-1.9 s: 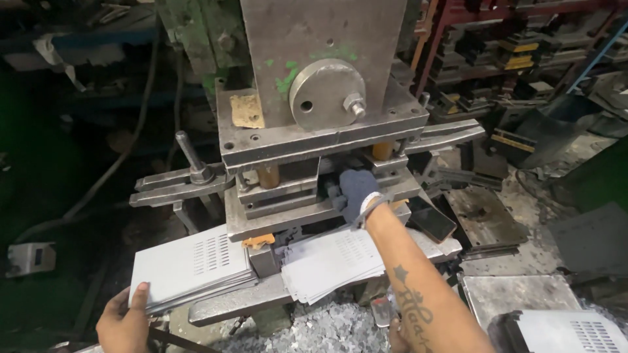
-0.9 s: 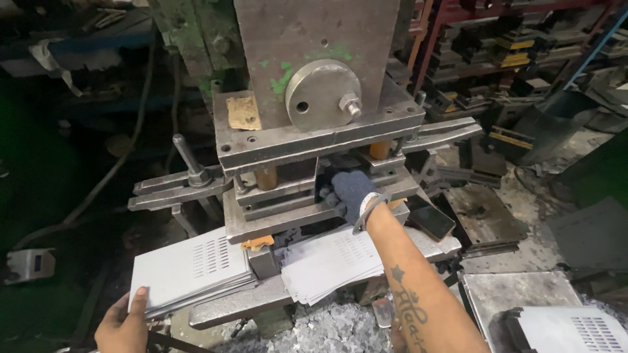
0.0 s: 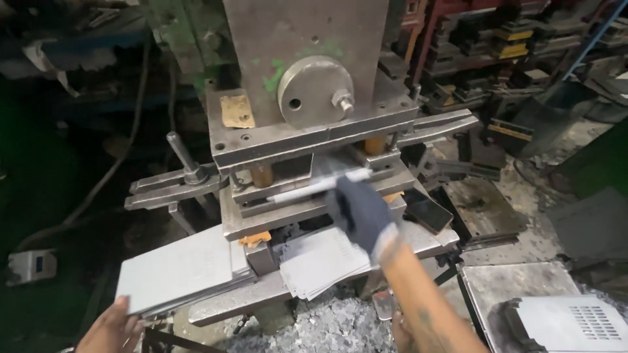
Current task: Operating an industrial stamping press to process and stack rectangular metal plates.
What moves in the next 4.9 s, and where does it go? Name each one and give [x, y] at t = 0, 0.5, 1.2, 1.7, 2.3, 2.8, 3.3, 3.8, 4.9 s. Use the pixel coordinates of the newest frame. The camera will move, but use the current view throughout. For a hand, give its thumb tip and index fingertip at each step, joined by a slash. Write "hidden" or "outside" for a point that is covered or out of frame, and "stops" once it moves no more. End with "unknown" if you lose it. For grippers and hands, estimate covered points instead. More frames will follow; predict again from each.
slotted rectangular metal plate: [322, 182] [334, 251] [331, 258] [331, 258] [331, 258] [331, 258] hidden hidden hidden
slotted rectangular metal plate: [175, 269] [143, 294] [337, 168] [336, 166] [333, 168] [338, 166] [336, 254] [325, 264] [325, 264]
slotted rectangular metal plate: hidden [199, 267] [199, 267] [199, 267] [199, 267] [199, 267] [135, 303] [325, 221] [335, 167]
left hand: [114, 307]/[123, 310] [101, 322]/[123, 314] [255, 236]/[270, 233] [118, 301]/[108, 300] [128, 301]/[129, 311] [133, 296]/[134, 305] [129, 311]/[133, 317] [257, 248]/[268, 246] [135, 299]/[132, 309]
right hand: [342, 184]/[334, 206] [360, 260]/[351, 274] [327, 179]/[324, 192] [328, 181]/[334, 187] [331, 179]/[332, 182] [340, 174]/[334, 172] [370, 264]/[358, 270] [337, 264]/[328, 269] [333, 179]/[338, 187]

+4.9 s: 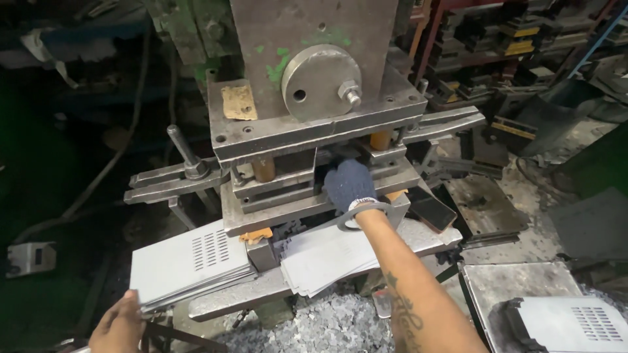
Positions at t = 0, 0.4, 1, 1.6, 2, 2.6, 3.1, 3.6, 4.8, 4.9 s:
slotted rectangular metal plate: [336, 160] [335, 164] [345, 240] [325, 258] [325, 258] [325, 258] [325, 258] [325, 258] hidden hidden
slotted rectangular metal plate: [188, 261] [188, 261] [142, 289] [307, 224] [339, 158] [337, 157] [335, 161] [331, 170] [334, 249] [334, 249]
slotted rectangular metal plate: hidden hidden [191, 258] [191, 258] [191, 258] [191, 258] [191, 258] [191, 258] [154, 276] [150, 273]
left hand: [134, 292]/[131, 302] [133, 294]/[134, 303] [98, 308]/[105, 311] [234, 253]/[249, 253] [251, 242]/[265, 237] [120, 291]/[101, 297] [130, 288]/[130, 294] [130, 285]/[135, 296] [93, 313]/[101, 321] [94, 313]/[108, 316]
right hand: [333, 173]/[338, 180] [336, 170]/[328, 180] [375, 261]/[357, 272] [337, 260]/[328, 270] [327, 172]/[330, 179] [332, 175]/[338, 180] [334, 170]/[336, 178] [348, 179]/[343, 183] [366, 283]/[357, 301] [365, 286]/[357, 303]

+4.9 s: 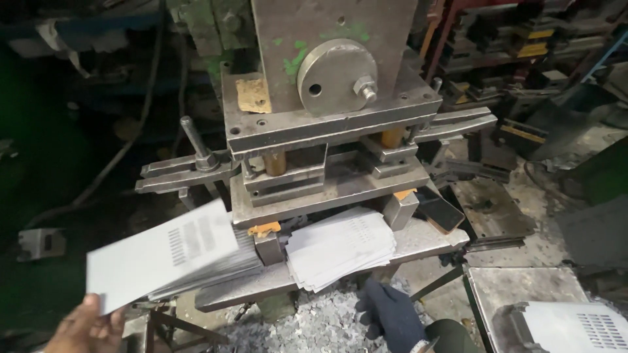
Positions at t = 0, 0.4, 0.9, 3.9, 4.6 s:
slotted rectangular metal plate: [163, 256] [185, 261] [141, 283] [346, 236] [336, 245]
left hand: [104, 293]/[117, 298] [132, 303]/[141, 300] [91, 321]/[102, 315] unknown
right hand: [371, 281]/[362, 298] [365, 297]/[357, 309] [365, 299]/[357, 307] [371, 249]/[360, 252] [336, 163]/[342, 171]

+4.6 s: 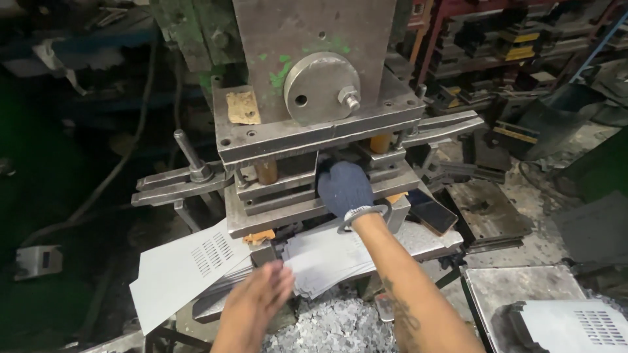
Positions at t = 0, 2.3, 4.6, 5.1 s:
slotted rectangular metal plate: [336, 162] [340, 249] [322, 253] [322, 253]
slotted rectangular metal plate: [188, 275] [236, 262] [333, 170] [333, 160]
left hand: [264, 268]/[279, 266] [168, 298]/[174, 294] unknown
right hand: [325, 174]/[331, 181] [359, 264]/[351, 270] [341, 191]/[328, 196] [331, 182]/[327, 177]

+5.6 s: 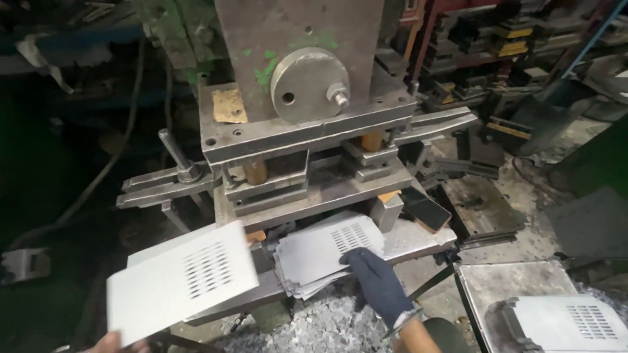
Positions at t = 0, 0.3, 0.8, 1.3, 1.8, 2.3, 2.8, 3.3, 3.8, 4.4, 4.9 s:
slotted rectangular metal plate: [182, 282] [307, 217] [334, 156] [331, 155] [327, 162] [323, 215] [329, 247] [321, 254] stops
slotted rectangular metal plate: hidden [179, 264] [179, 264] [179, 264] [179, 264] [179, 264] [127, 285] [331, 199] [359, 175] [338, 161] [335, 157]
left hand: [130, 318]/[145, 300] [236, 248]/[249, 244] [220, 264]/[234, 263] [121, 293]/[110, 301] [123, 290]/[121, 302] [122, 289]/[120, 304] [73, 299]/[82, 301] [265, 219]/[280, 218] [191, 281]/[203, 276] [218, 290]/[185, 260] [224, 293]/[180, 254]
right hand: [356, 256]/[344, 264] [340, 255]/[334, 258] [319, 171]/[326, 178] [323, 171]/[330, 180] [328, 167]/[323, 172] [352, 231]/[337, 240] [357, 257]/[347, 259] [327, 225]/[322, 231] [344, 183]/[329, 187] [351, 176]/[336, 187] [331, 166]/[336, 173]

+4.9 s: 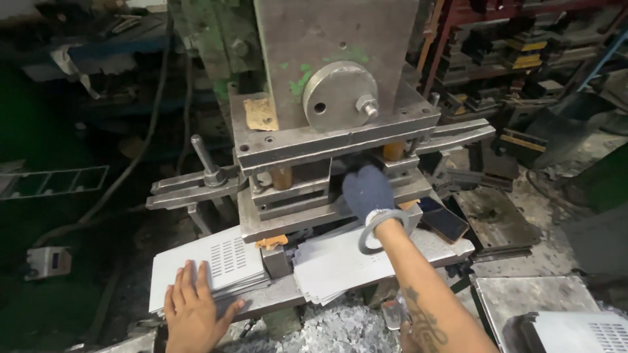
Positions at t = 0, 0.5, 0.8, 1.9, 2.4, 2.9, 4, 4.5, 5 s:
slotted rectangular metal plate: [351, 167] [347, 158] [348, 158] [349, 149] [350, 149] [354, 236] [352, 248] stops
slotted rectangular metal plate: [207, 266] [207, 266] [207, 266] [207, 266] [207, 266] [197, 274] [185, 271] [208, 265] [262, 251]
left hand: [240, 300]/[198, 260] [246, 298]/[200, 256] [243, 301]/[198, 257] [137, 294]/[134, 298] [147, 289]/[146, 297] [133, 311]/[138, 324] [129, 305]/[141, 309] [142, 307]/[154, 311] [185, 284]/[198, 286]
right hand: [348, 176]/[352, 183] [342, 175]/[347, 181] [342, 171]/[346, 174] [353, 165]/[351, 164] [345, 171]/[338, 167] [385, 254]/[369, 258] [393, 319]/[383, 320] unknown

